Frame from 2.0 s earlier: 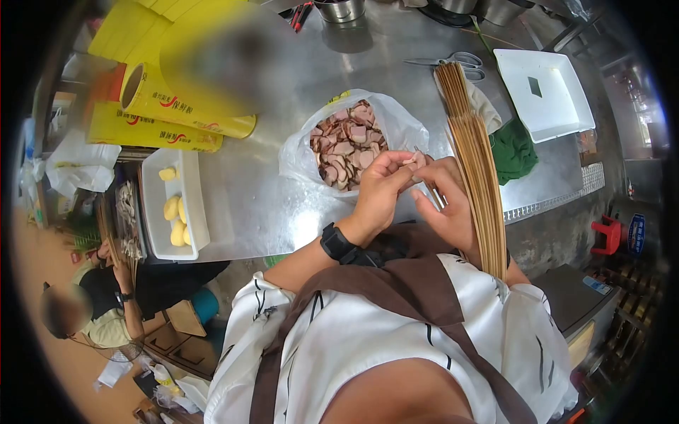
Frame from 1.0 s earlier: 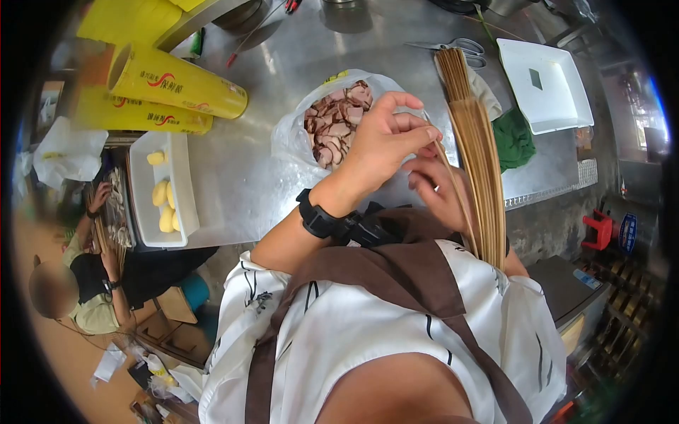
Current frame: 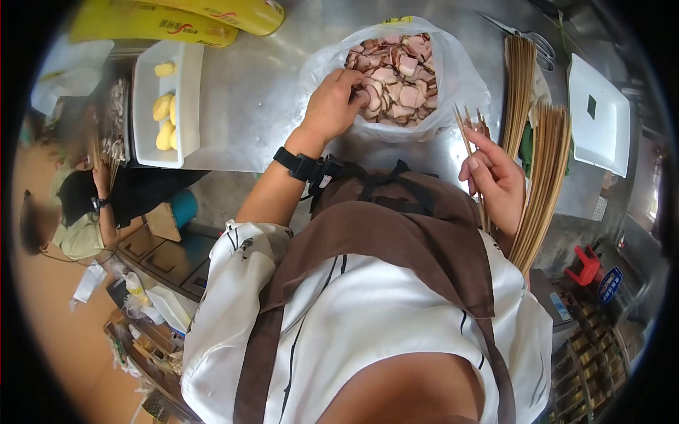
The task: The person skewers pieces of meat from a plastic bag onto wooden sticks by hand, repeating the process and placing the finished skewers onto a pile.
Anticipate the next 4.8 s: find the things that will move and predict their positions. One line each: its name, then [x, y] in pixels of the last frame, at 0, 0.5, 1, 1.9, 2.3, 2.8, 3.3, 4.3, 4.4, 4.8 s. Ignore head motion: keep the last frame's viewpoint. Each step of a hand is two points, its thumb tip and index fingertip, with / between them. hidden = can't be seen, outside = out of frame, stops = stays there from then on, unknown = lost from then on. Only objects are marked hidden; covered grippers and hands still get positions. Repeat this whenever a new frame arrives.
large bundle of wooden skewers: [544, 185] [541, 187] [537, 197] [534, 197] [535, 192] [536, 187] [539, 188] stops
pink meat slice: hidden [360, 100] [425, 88] [453, 98] [456, 95] [468, 102] [468, 97] [472, 112] stops
left hand: [360, 97]/[364, 83] [361, 99]/[356, 93] [418, 84]/[419, 81] [450, 96]/[448, 84] [453, 94]/[452, 83] [462, 105]/[465, 93] [465, 97]/[467, 82] [471, 105]/[479, 98] stops
right hand: [473, 163]/[467, 132] [470, 165]/[465, 134] [468, 172]/[463, 139] [472, 169]/[470, 135] [471, 163]/[470, 131] [473, 156]/[472, 128] [478, 157]/[477, 128] [481, 159]/[482, 135] stops

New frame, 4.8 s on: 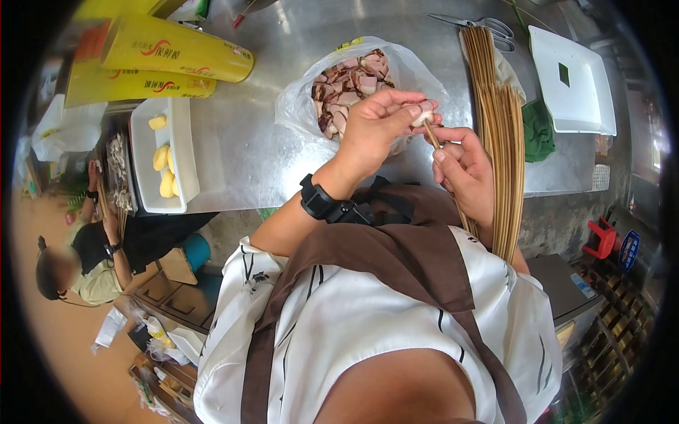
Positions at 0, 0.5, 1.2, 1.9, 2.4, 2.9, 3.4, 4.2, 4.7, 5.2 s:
large bundle of wooden skewers: [506, 172] [507, 170] [509, 169] [508, 173] [515, 177] [502, 179] [501, 185] [522, 189] [505, 180] [503, 173]
bunch of meat skewers: hidden [444, 135] [449, 135] [449, 142] [445, 143] [443, 155] [443, 158] [444, 143] [443, 140] [441, 137]
pair of wooden skewers: hidden hidden hidden hidden hidden hidden [470, 184] [456, 194] [482, 179] [475, 186]
pink meat slice: [421, 113] [430, 116] [433, 131] [437, 140] [439, 136] hidden hidden hidden hidden hidden
left hand: [415, 107]/[423, 96] [424, 114]/[434, 98] [428, 125]/[438, 112] [431, 135]/[440, 122] [433, 133]/[437, 115] [470, 121]/[471, 121] [479, 127]/[476, 115] [427, 146]/[430, 127] [469, 115]/[475, 103] [476, 106]/[465, 82]
right hand: [438, 154]/[434, 133] [441, 150]/[453, 144] [443, 153]/[460, 152] [443, 161]/[454, 160] [423, 191]/[432, 190] [410, 193]/[412, 186] [412, 187]/[413, 179] [464, 153]/[444, 152] [439, 158]/[425, 157] [430, 160]/[422, 158]

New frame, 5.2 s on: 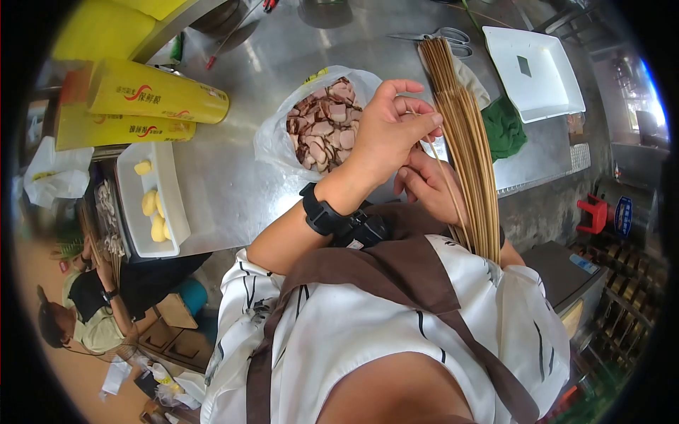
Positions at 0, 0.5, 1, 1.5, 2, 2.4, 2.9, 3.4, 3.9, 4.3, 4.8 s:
bunch of meat skewers: [410, 150] [408, 147] [400, 151] [396, 148] [397, 148] [396, 151] [407, 145] [406, 141] [407, 142] stops
pair of wooden skewers: [449, 189] [431, 178] [422, 178] [410, 174] [406, 178] [403, 182] [416, 178] [413, 174] [416, 175] stops
pink meat slice: hidden hidden hidden hidden [317, 155] [343, 124] [370, 121] [380, 121] [383, 128] [386, 131] [393, 133]
left hand: [436, 114]/[423, 94] [393, 127]/[394, 114] [351, 126]/[358, 115] [313, 156]/[309, 142] [317, 153]/[313, 148] [337, 123]/[340, 113] [365, 121]/[367, 109] [377, 128]/[377, 111] [375, 119]/[380, 108] [378, 124]/[388, 117] [385, 129]/[393, 116]
right hand: [403, 173]/[396, 172] [428, 147]/[411, 145] [414, 162]/[403, 144] [405, 170]/[391, 145] [402, 175]/[388, 153] [400, 180]/[384, 157] [411, 175]/[396, 152] [409, 171]/[396, 148] [411, 171]/[400, 149] [412, 172]/[401, 148] [415, 167]/[415, 154]

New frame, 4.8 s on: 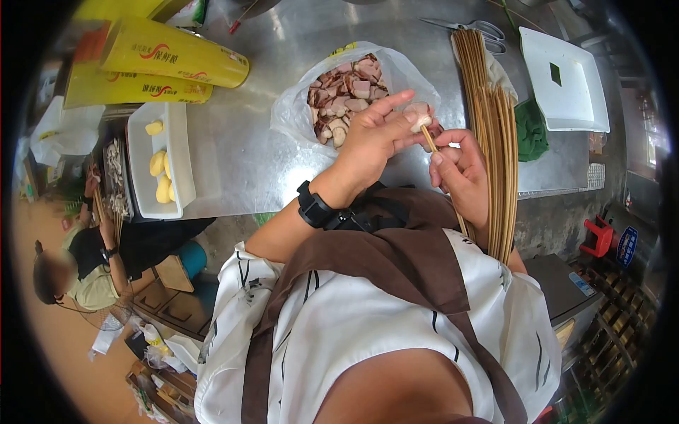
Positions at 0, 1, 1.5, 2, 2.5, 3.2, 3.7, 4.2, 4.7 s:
pair of wooden skewers: hidden hidden hidden hidden hidden [461, 178] [427, 173] [426, 164] [428, 163]
pink meat slice: [419, 117] [425, 121] [433, 133] [429, 134] [432, 133] hidden hidden hidden hidden
left hand: [412, 112]/[420, 100] [419, 114]/[420, 106] [428, 124]/[428, 117] [423, 127]/[418, 118] [426, 125]/[413, 110] [441, 119]/[436, 116] [397, 129]/[398, 129] [344, 115]/[344, 105] [353, 100]/[354, 94]
right hand: [437, 155]/[439, 142] [437, 151]/[444, 146] [438, 145]/[450, 143] [433, 153]/[454, 144] [419, 192]/[416, 181] [423, 170]/[417, 158] [427, 164]/[420, 148] [423, 162]/[417, 142] [422, 162]/[418, 139]

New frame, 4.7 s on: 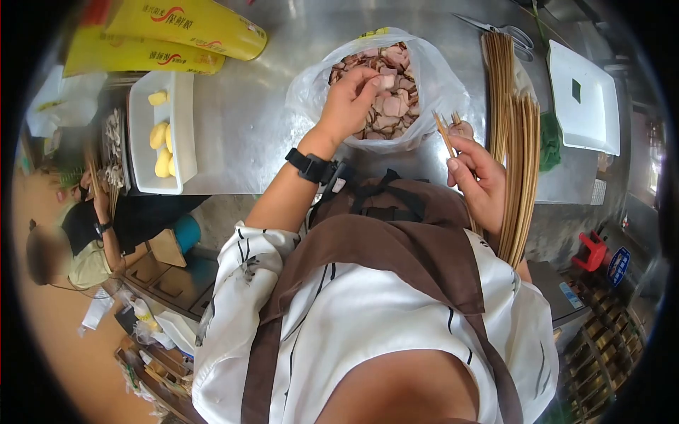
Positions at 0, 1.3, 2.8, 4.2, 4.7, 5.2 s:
bunch of meat skewers: [460, 132] hidden [467, 139] [471, 143] [478, 144] [484, 142]
pair of wooden skewers: [456, 165] hidden [463, 171] stops
pink meat slice: [384, 82] [434, 109] [448, 122] [455, 125] [469, 145] [466, 148]
left hand: [381, 87]/[382, 81] [436, 104]/[439, 96] [442, 109]/[449, 107] [449, 117]/[453, 107] [464, 141]/[470, 128] [461, 145]/[466, 132]

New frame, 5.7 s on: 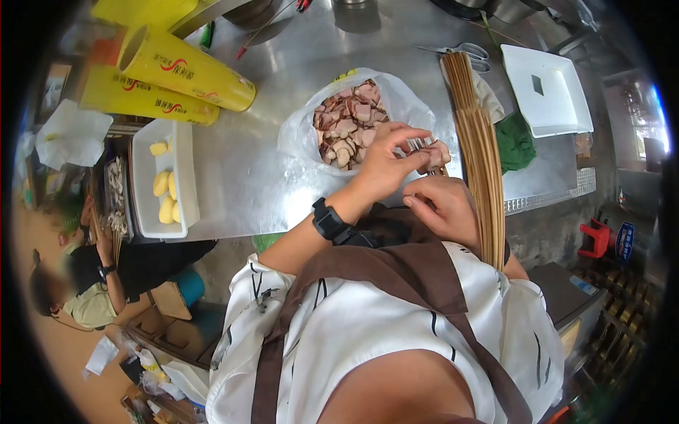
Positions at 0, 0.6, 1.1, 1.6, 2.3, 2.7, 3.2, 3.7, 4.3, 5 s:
large bundle of wooden skewers: [485, 185] [475, 210] [523, 198] [530, 186] [491, 172] [488, 170] [485, 167] stops
bunch of meat skewers: [435, 156] [431, 184] [474, 175] [474, 165] [432, 157] [431, 153] stops
pair of wooden skewers: hidden [452, 224] [477, 216] [471, 192] [432, 183] stops
pale fatty meat slice: hidden hidden hidden hidden [341, 155] [343, 151] [384, 140] [389, 137] [369, 138] [386, 139]
left hand: [424, 155]/[426, 138] [435, 163]/[434, 163] [452, 173]/[450, 161] [344, 152]/[343, 142] [340, 161]/[336, 147] [342, 155]/[337, 150] [375, 138]/[376, 129] [385, 137]/[384, 126] [362, 151]/[372, 144] [377, 128]/[378, 123]
right hand: [412, 203]/[411, 197] [398, 222]/[399, 214] [473, 187]/[463, 186] [471, 192]/[460, 173] [430, 182]/[419, 163] [428, 179]/[418, 160] [426, 181]/[414, 163] [429, 178]/[416, 160] [433, 178]/[421, 160] [429, 179]/[416, 163]

